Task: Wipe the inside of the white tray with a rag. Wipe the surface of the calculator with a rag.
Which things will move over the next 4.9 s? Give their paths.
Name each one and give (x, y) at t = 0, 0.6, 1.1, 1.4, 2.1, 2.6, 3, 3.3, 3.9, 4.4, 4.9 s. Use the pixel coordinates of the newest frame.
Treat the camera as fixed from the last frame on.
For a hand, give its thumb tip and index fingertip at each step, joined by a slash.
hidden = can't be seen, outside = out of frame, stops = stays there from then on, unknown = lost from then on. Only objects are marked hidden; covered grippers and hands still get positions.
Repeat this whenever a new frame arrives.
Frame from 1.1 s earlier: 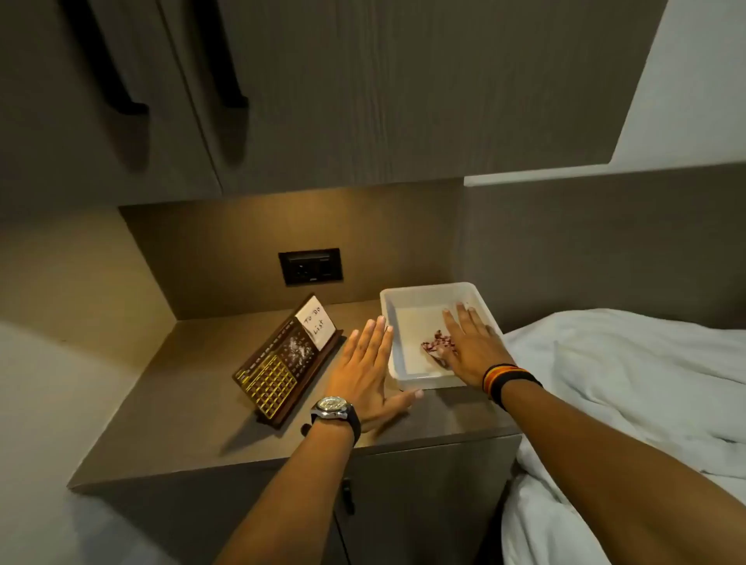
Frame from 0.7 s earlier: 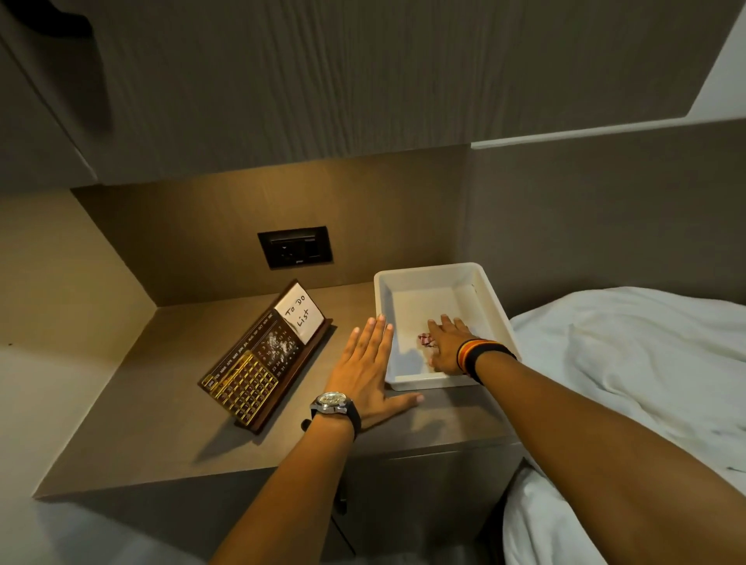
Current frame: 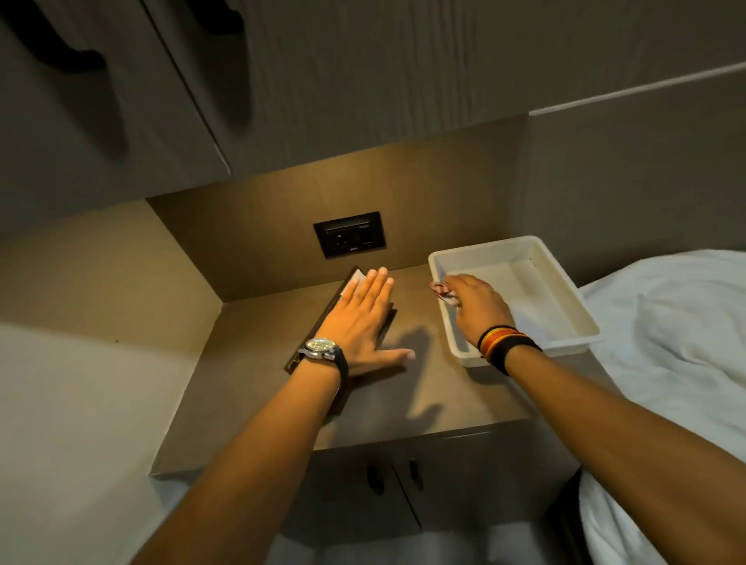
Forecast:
red and white checked rag: (445, 292) (342, 325) (338, 334) (336, 326) (340, 320) (346, 331) (349, 329) (345, 328) (348, 319) (345, 301) (350, 322)
brown and gold calculator with to-do note: (332, 317) (326, 344) (328, 342) (326, 338) (336, 334) (339, 334) (344, 331) (337, 329) (339, 324) stops
left hand: (411, 350)/(385, 277) (323, 389)/(329, 296) (315, 396)/(324, 297) (319, 396)/(323, 298) (324, 391)/(328, 299) (328, 388)/(328, 298) (330, 384)/(331, 295) (335, 386)/(328, 289) (339, 377)/(328, 284) (340, 375)/(332, 287) (345, 375)/(335, 288)
right hand: (458, 306)/(443, 281) (350, 345)/(351, 312) (348, 358)/(344, 321) (348, 352)/(340, 317) (351, 343)/(343, 308) (362, 352)/(351, 318) (363, 348)/(355, 312) (357, 354)/(352, 311) (362, 338)/(354, 301) (354, 316)/(343, 288) (359, 343)/(351, 308)

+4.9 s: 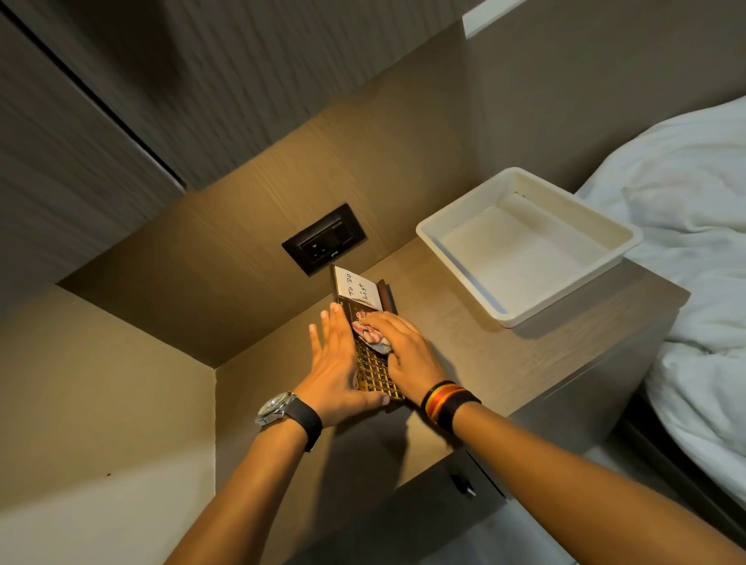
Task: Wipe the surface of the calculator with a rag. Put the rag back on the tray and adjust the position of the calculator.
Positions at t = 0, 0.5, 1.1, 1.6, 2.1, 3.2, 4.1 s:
red and white checked rag: (371, 333) (368, 318) (375, 331) (485, 254) (495, 270) (515, 248) (515, 248)
left hand: (393, 394)/(341, 304) (392, 392)/(343, 303) (393, 392)/(341, 301) (521, 336)/(433, 255) (563, 321)/(474, 262) (389, 344)/(349, 382) (302, 365)/(288, 375)
right hand: (389, 352)/(364, 318) (388, 330)/(364, 302) (398, 340)/(367, 312) (511, 263)/(484, 245) (505, 282)/(494, 244) (368, 269)/(362, 270) (423, 309)/(418, 291)

